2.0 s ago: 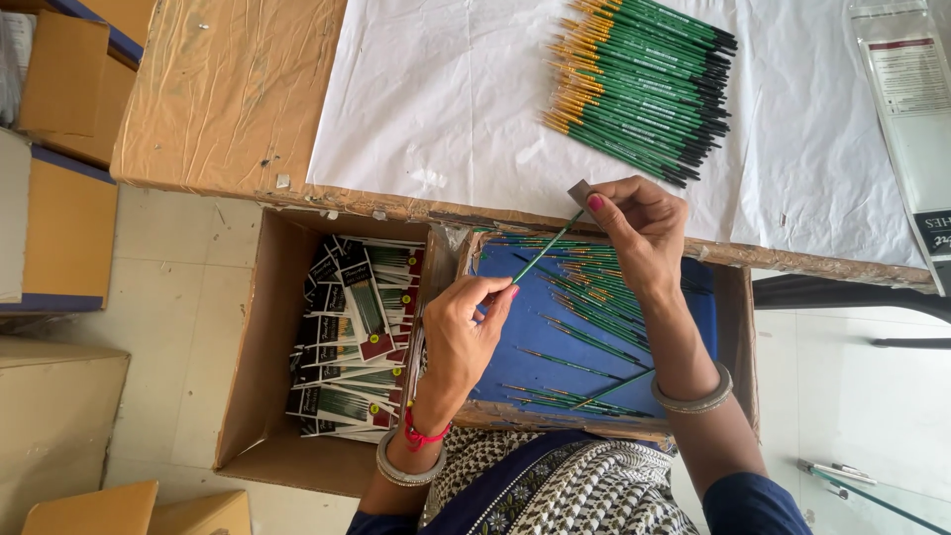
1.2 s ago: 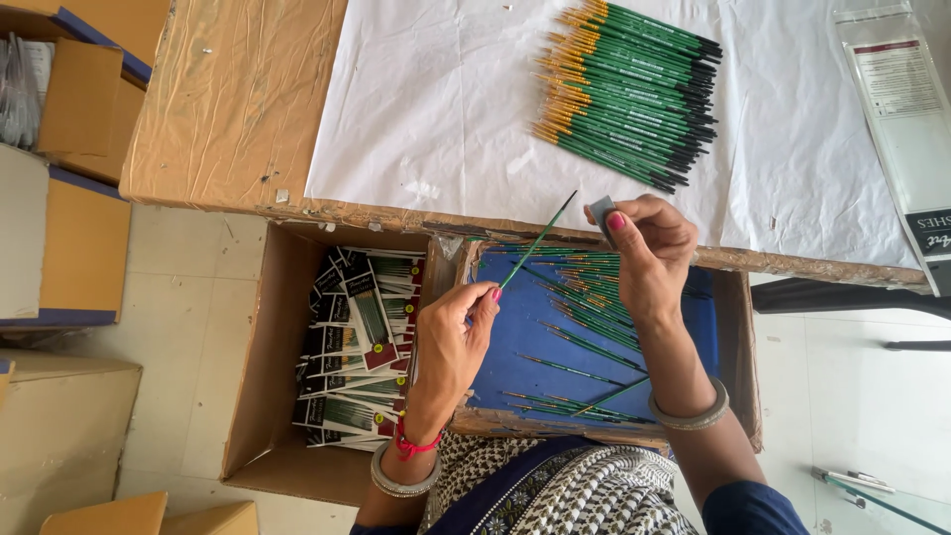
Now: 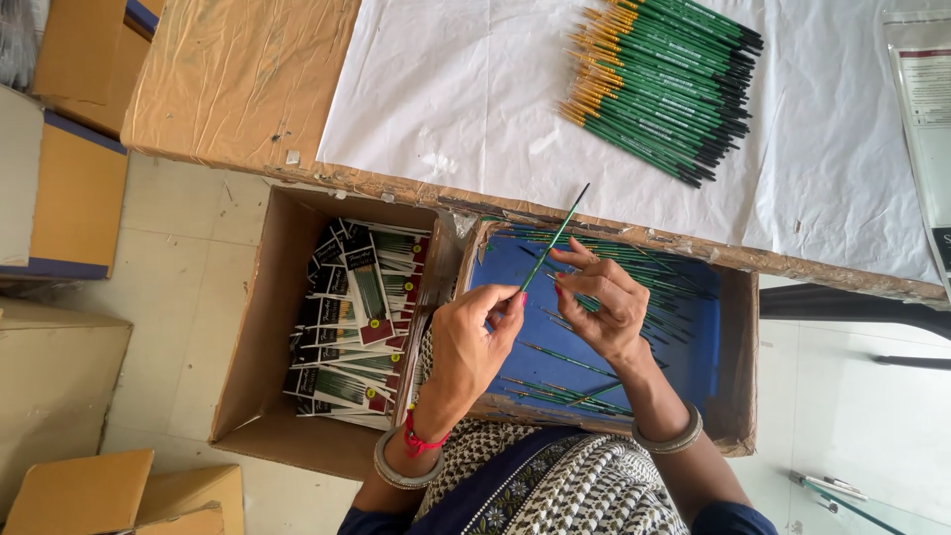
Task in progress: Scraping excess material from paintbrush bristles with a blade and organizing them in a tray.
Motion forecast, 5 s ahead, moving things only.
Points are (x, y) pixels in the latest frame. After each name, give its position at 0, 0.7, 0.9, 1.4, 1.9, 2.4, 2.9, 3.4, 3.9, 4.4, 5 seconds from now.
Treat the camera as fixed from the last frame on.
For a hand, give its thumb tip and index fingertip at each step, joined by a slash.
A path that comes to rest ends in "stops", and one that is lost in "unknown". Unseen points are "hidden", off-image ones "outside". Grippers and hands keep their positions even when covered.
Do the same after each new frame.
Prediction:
small grey blade: (556, 278) (542, 280) (534, 290) (539, 285) (564, 271) (539, 267) (532, 265) (531, 265) (553, 260) (785, 201) (806, 206)
left hand: (524, 296)/(515, 291) (523, 300)/(515, 292) (522, 300)/(515, 291) (522, 302)/(515, 292) (516, 301)/(511, 291) (516, 304)/(511, 294) (517, 304)/(510, 295) (518, 305)/(511, 295) (520, 307)/(513, 297) (561, 202)/(570, 187) (573, 116)/(574, 123)
right hand: (555, 284)/(558, 279) (545, 290)/(547, 286) (539, 300)/(540, 296) (540, 297)/(544, 291) (567, 276)/(571, 274) (549, 277)/(549, 270) (544, 275)/(542, 267) (544, 275)/(542, 266) (562, 268)/(563, 263) (796, 215)/(799, 212) (818, 214)/(821, 208)

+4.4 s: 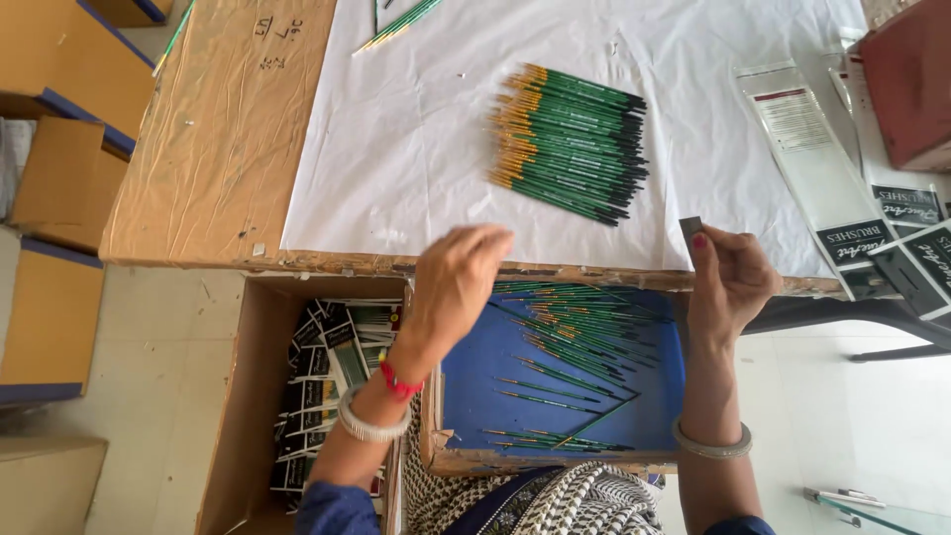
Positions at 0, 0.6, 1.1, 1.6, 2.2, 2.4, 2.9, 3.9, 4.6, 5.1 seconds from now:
small grey blade: (691, 229) (707, 231) (639, 253) (513, 274) (513, 274) (506, 279) (672, 223) (713, 224) (545, 271) (498, 301)
thin green paintbrush: hidden (572, 204) (526, 275) (519, 284) (516, 284) (516, 288) hidden hidden hidden hidden
thin green paintbrush: hidden hidden hidden hidden hidden hidden (561, 195) (554, 259) (512, 277) (509, 273)
left hand: (502, 250)/(509, 237) (507, 177)/(509, 182) (496, 324)/(494, 308) (494, 335)/(493, 323) (496, 337)/(494, 328) (495, 339)/(494, 331) (519, 277)/(520, 263) (507, 301)/(503, 292) (482, 330)/(489, 322) (483, 331)/(492, 324)
right hand: (702, 240)/(704, 237) (717, 237)/(719, 232) (649, 261)/(651, 254) (525, 280)/(524, 269) (521, 278)/(520, 267) (520, 281)/(518, 271) (677, 235)/(685, 227) (718, 228)/(721, 227) (554, 275)/(556, 269) (512, 306)/(512, 298)

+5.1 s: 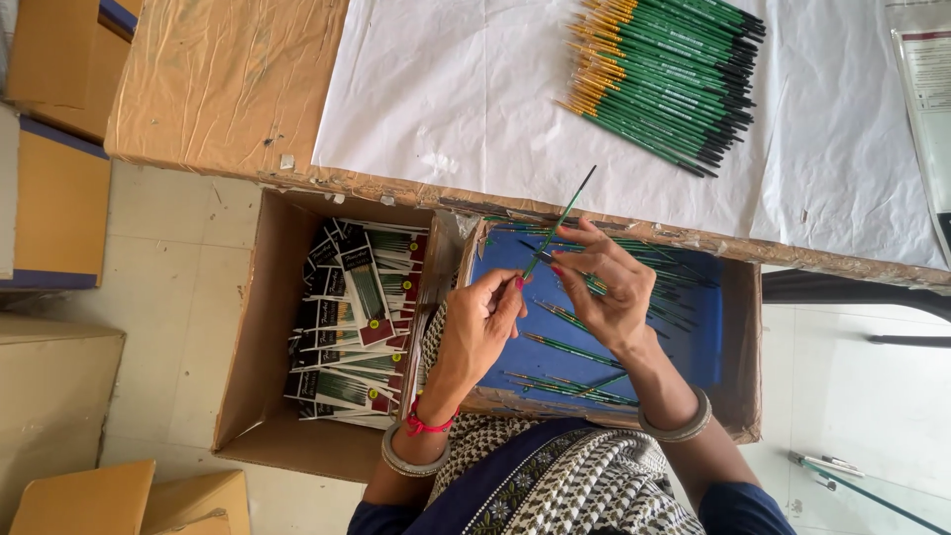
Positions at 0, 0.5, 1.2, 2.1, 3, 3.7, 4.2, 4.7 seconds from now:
right hand: (558, 263)/(560, 255) (561, 263)/(566, 259) (542, 250)/(543, 245) (536, 266)/(537, 263) (540, 263)/(541, 258) (538, 266)/(539, 262) stops

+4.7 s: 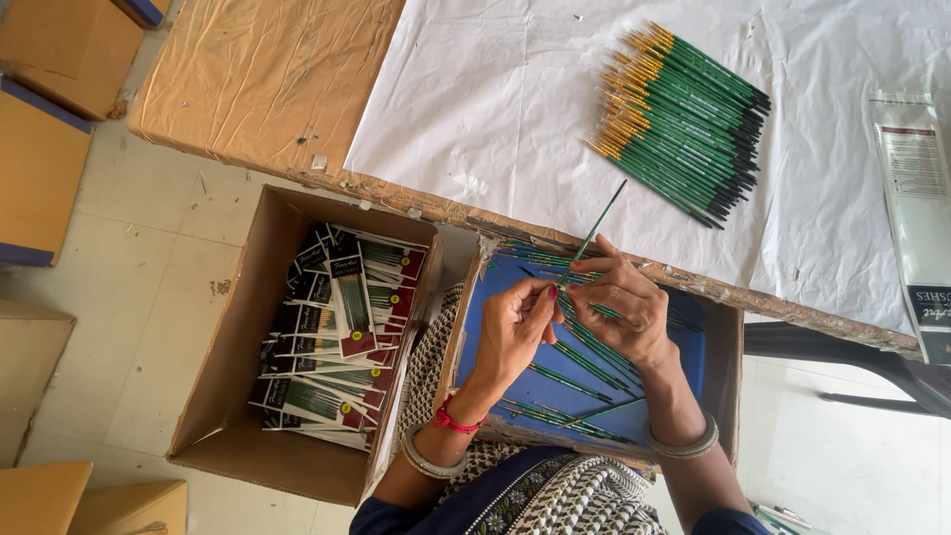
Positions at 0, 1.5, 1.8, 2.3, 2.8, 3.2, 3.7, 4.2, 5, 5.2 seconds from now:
small grey blade: (566, 288) (573, 277) (576, 277) (573, 279) (700, 273) (799, 223) (813, 228) (809, 230) (606, 277) (604, 278)
thin green paintbrush: hidden hidden hidden hidden hidden (689, 176) (680, 186) (630, 231) (607, 235) (610, 235)
left hand: (553, 293)/(564, 293) (549, 292)/(561, 293) (548, 292)/(561, 294) (548, 293)/(563, 295) (576, 334)/(579, 319) (621, 149)/(633, 139) (616, 143)/(616, 148) (602, 290)/(595, 285) (582, 294)/(584, 289) (584, 295)/(586, 290)
right hand: (571, 290)/(575, 286) (578, 287)/(580, 281) (580, 285)/(582, 281) (578, 288)/(580, 284) (707, 275)/(709, 277) (808, 233)/(816, 219) (825, 234)/(820, 236) (808, 244)/(804, 243) (610, 285)/(615, 277) (609, 287)/(613, 280)

